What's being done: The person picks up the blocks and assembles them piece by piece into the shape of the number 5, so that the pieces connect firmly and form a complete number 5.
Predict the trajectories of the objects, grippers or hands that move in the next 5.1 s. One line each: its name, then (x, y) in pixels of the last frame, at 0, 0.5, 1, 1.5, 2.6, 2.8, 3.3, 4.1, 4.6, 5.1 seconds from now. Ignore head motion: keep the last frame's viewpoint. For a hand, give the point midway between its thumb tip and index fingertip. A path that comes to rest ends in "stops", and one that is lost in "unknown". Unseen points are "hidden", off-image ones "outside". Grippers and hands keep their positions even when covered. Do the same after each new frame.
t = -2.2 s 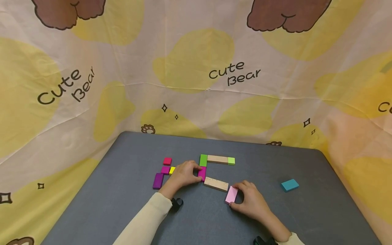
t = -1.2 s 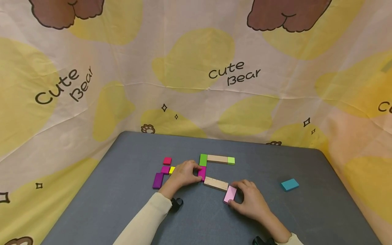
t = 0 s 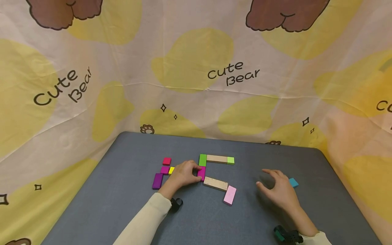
blue rectangular block: (293, 182) (293, 182) (288, 183) (288, 183) (270, 182) (265, 183) (248, 190) (229, 200) (223, 208) (221, 212)
right hand: (258, 177) (273, 177) (281, 180) (283, 182) (265, 182) (260, 183) (243, 189) (224, 202) (218, 209) (215, 214)

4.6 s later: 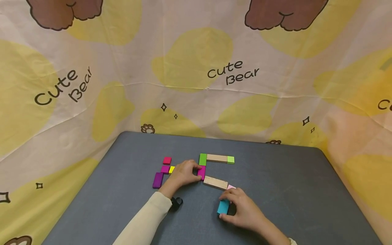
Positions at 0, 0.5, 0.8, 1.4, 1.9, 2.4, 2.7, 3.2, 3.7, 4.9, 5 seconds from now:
purple rectangular block: (158, 180) (158, 180) (158, 180) (158, 180) (158, 180) (158, 180) (159, 177) (158, 178) (158, 179) (187, 198) (190, 200)
left hand: (199, 173) (199, 174) (199, 173) (188, 171) (168, 172) (156, 176) (155, 178) (155, 181) (154, 181) (187, 199) (190, 201)

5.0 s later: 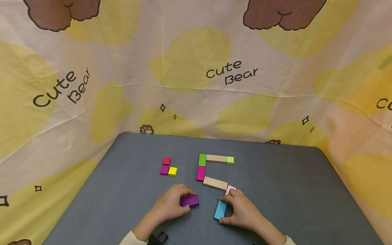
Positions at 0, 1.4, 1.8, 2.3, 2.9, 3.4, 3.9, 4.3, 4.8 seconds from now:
purple rectangular block: (190, 201) (205, 213) stops
left hand: (190, 202) (205, 215) (205, 215) (203, 208) (184, 185) (182, 183) (174, 173) stops

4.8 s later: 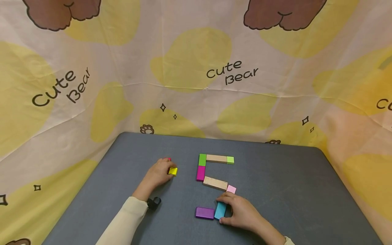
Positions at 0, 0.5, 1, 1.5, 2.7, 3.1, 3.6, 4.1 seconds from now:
yellow square block: (173, 171) (175, 176) (181, 189) (186, 200) (192, 206) stops
left hand: (171, 172) (174, 178) (180, 190) (185, 202) (191, 209) (191, 209) (191, 206) (175, 182)

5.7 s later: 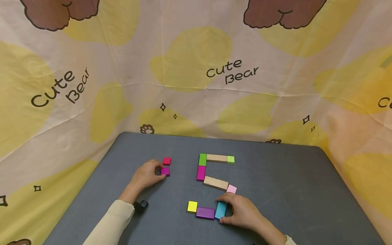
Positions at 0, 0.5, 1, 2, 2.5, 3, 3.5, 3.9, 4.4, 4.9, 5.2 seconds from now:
magenta square block: (165, 171) (174, 181) (181, 190) (185, 194) (187, 196) stops
red square block: (167, 161) (167, 161) (167, 161) (167, 161) (167, 161) (167, 161) (167, 161) (167, 161) (167, 161) (168, 162) (172, 167)
left hand: (162, 173) (169, 184) (177, 192) unknown

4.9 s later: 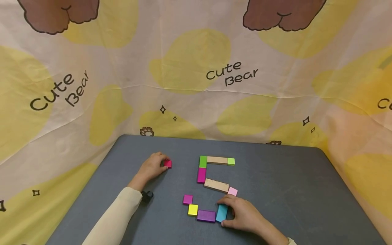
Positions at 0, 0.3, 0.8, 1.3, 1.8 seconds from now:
red square block: (168, 164) (172, 170) (178, 181) (181, 187) (184, 189)
left hand: (166, 165) (170, 172) (177, 183) (180, 189) (182, 191)

